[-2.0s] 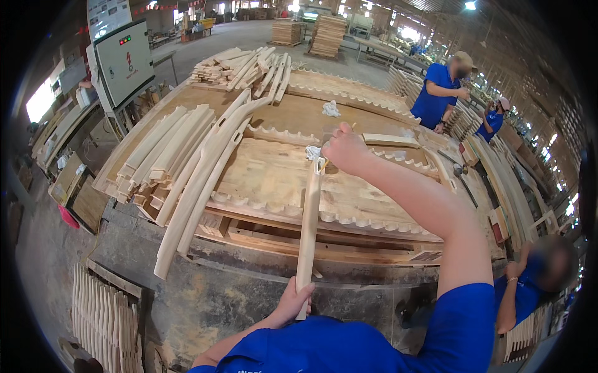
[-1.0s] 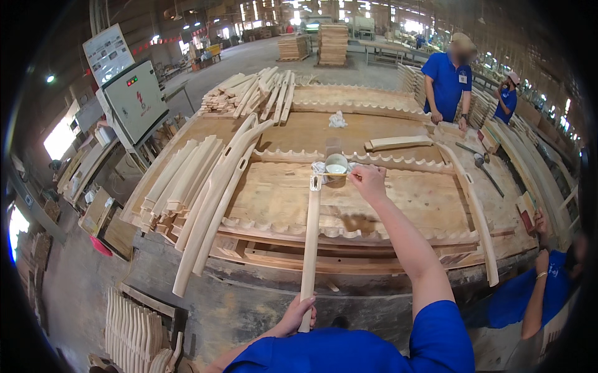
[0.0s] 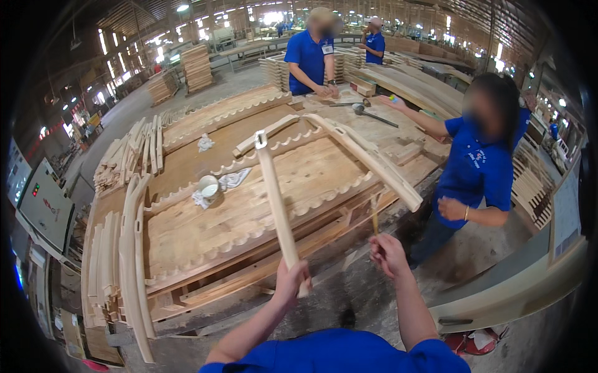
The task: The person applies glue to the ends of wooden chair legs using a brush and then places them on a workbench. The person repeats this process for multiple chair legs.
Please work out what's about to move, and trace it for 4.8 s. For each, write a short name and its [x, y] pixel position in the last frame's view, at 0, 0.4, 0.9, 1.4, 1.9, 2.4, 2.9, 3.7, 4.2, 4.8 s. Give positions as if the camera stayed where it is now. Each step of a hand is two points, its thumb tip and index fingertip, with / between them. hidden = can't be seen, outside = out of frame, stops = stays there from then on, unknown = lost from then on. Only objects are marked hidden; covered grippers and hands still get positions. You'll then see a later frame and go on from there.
thin glue brush: [375, 222] [450, 242] [447, 210] [390, 199] [277, 223] [277, 210] [248, 220] [192, 245] [205, 229] [207, 229]
short mortised wooden leg: [278, 210] [337, 162] stops
long curved chair leg: hidden hidden hidden hidden hidden hidden [96, 293] [112, 259] [157, 257] [157, 257]
long curved chair leg: hidden hidden hidden hidden hidden hidden hidden hidden [111, 275] [122, 260]
left hand: [305, 263]/[300, 259] [352, 180]/[352, 186] [369, 213]/[370, 220] [208, 279]/[205, 272] [134, 356]/[129, 346] [128, 359]/[121, 355] [100, 319]/[90, 316] [140, 308]/[132, 299] [132, 284]/[122, 287] [139, 302]/[136, 306]
right hand: [379, 236]/[372, 241] [450, 254]/[444, 258] [445, 226]/[442, 229] [397, 205]/[392, 209] [288, 235]/[287, 241] [286, 220]/[286, 227] [254, 222]/[254, 229] [202, 252]/[202, 259] [217, 242]/[217, 249] [219, 241]/[220, 248]

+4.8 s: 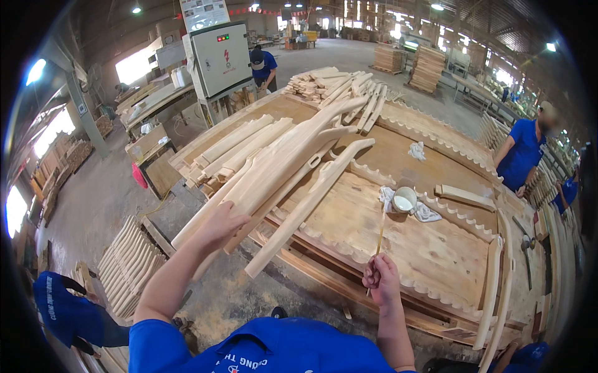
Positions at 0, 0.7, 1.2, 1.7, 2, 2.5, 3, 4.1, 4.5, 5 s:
thin glue brush: [380, 238] [405, 252] [386, 254] [377, 259] [370, 256] [402, 272] [442, 277] [475, 233] [448, 220] [408, 201]
long curved chair leg: [269, 170] [296, 149] stops
pair of tenoned wooden slats: hidden [216, 143] [230, 141] [233, 137] [252, 145] [256, 140] [291, 120] [415, 249] [418, 161] [288, 168]
left hand: [247, 218]/[238, 212] [195, 182]/[189, 182] [220, 152]/[210, 149] [225, 148]/[213, 143] [244, 146]/[241, 155] [246, 144]/[247, 152] [255, 159]/[259, 138] [407, 261]/[413, 239] [397, 198]/[402, 150] [266, 180]/[282, 149]
right hand: [378, 257]/[373, 262] [402, 269]/[398, 273] [382, 268]/[379, 270] [371, 273]/[365, 278] [363, 272]/[359, 277] [390, 289]/[384, 293] [434, 288]/[427, 291] [471, 245]/[464, 248] [470, 221]/[469, 224] [419, 198]/[419, 198]

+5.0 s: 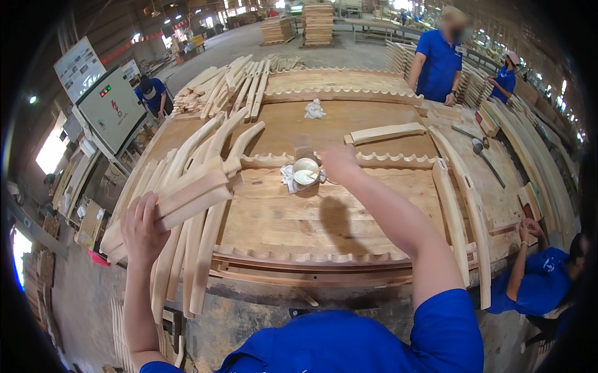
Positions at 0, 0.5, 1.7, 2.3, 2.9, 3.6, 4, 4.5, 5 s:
thin glue brush: [318, 172] [327, 176] [325, 182] [334, 197] [360, 203] [369, 223] [368, 222] [354, 213] [356, 218]
pair of tenoned wooden slats: [173, 205] [176, 196] [196, 214] [205, 219] [241, 233] [272, 304] [262, 291] [256, 291] [243, 283]
left hand: [161, 225]/[154, 196] [168, 209]/[167, 184] [183, 221]/[183, 201] [189, 228]/[190, 206] [223, 283]/[215, 236] [270, 346]/[271, 295] [250, 341]/[258, 299] [240, 339]/[251, 301] [229, 327]/[242, 292]
right hand: [328, 164]/[330, 163] [336, 182]/[341, 182] [351, 183]/[356, 182] [363, 194]/[367, 195] [387, 202]/[388, 202] [394, 209]/[401, 207] [395, 204]/[401, 203] [379, 197]/[384, 196] [377, 199]/[385, 196]

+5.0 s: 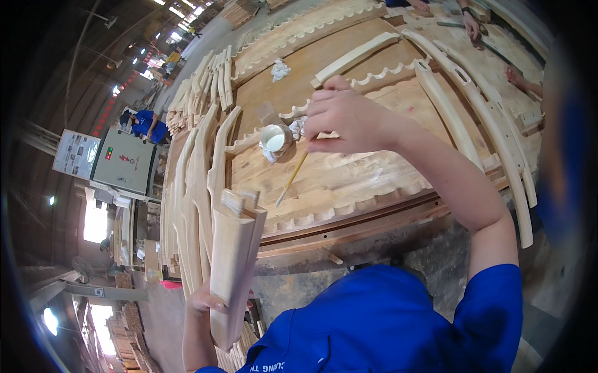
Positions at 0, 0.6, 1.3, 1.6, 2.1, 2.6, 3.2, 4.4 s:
thin glue brush: [292, 177] [279, 131] [296, 133] [284, 134] [273, 147] [265, 178] [279, 195] [298, 199]
pair of tenoned wooden slats: [234, 266] [166, 186] [203, 215] [201, 230] [200, 236] [194, 237] [198, 237] [198, 246]
left hand: [223, 307]/[242, 273] [207, 192]/[169, 191] [180, 223]/[188, 206] [174, 240]/[185, 226] [177, 243]/[185, 232] [167, 248]/[176, 234] [164, 254]/[174, 241] [174, 279]/[162, 236]
right hand: [312, 146]/[323, 139] [280, 118]/[283, 117] [304, 130]/[307, 130] [300, 129]/[303, 129] [288, 146]/[286, 146] [292, 167]/[298, 162] [306, 179]/[313, 174] [341, 191]/[347, 188]

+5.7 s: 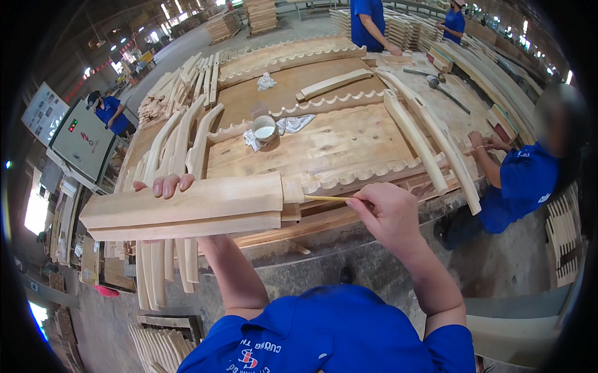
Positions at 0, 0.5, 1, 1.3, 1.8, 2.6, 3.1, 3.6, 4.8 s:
thin glue brush: [327, 198] [343, 220] [496, 216] [522, 234] [521, 258] [490, 157] [428, 140] [385, 126] [386, 136]
pair of tenoned wooden slats: [192, 207] [202, 205] [385, 98] [445, 123] [444, 163] hidden hidden hidden hidden
pair of tenoned wooden slats: hidden hidden hidden hidden hidden hidden [133, 194] [137, 202] [318, 153]
left hand: [143, 250]/[135, 184] [154, 247]/[156, 174] [361, 62]/[361, 65] [453, 94]/[437, 99] [442, 139]/[427, 141] [165, 140]/[163, 145] [140, 207]/[128, 208] [141, 193]/[146, 203] [307, 170]/[305, 142]
right hand: [354, 201]/[365, 204] [380, 228]/[385, 228] [495, 233]/[497, 233] [520, 252]/[520, 253] [517, 267]/[517, 269] [493, 178]/[491, 178] [431, 156]/[432, 159] [391, 146]/[397, 148] [379, 129]/[377, 137]

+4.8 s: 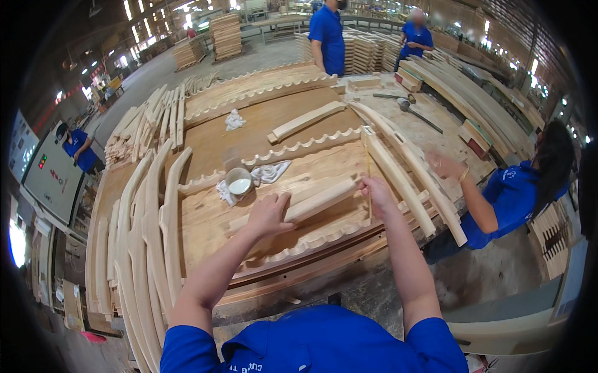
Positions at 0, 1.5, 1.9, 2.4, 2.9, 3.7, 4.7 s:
thin glue brush: [369, 182] [248, 180] [254, 179] [254, 179] [219, 232] [210, 268] [215, 267]
pair of tenoned wooden slats: [301, 207] [133, 319] [134, 315] [136, 312] [139, 312] [132, 309] [127, 294]
left hand: [291, 226]/[285, 195] [116, 326]/[117, 309] [113, 324]/[119, 311] [117, 315]/[122, 304] [121, 314]/[125, 307] [112, 315]/[118, 303] [101, 312]/[108, 293]
right hand: [362, 175]/[360, 184] [257, 165]/[259, 164] [273, 178]/[275, 179] [274, 177]/[276, 174] [244, 218]/[242, 216] [233, 252]/[237, 249] [238, 245]/[244, 243]

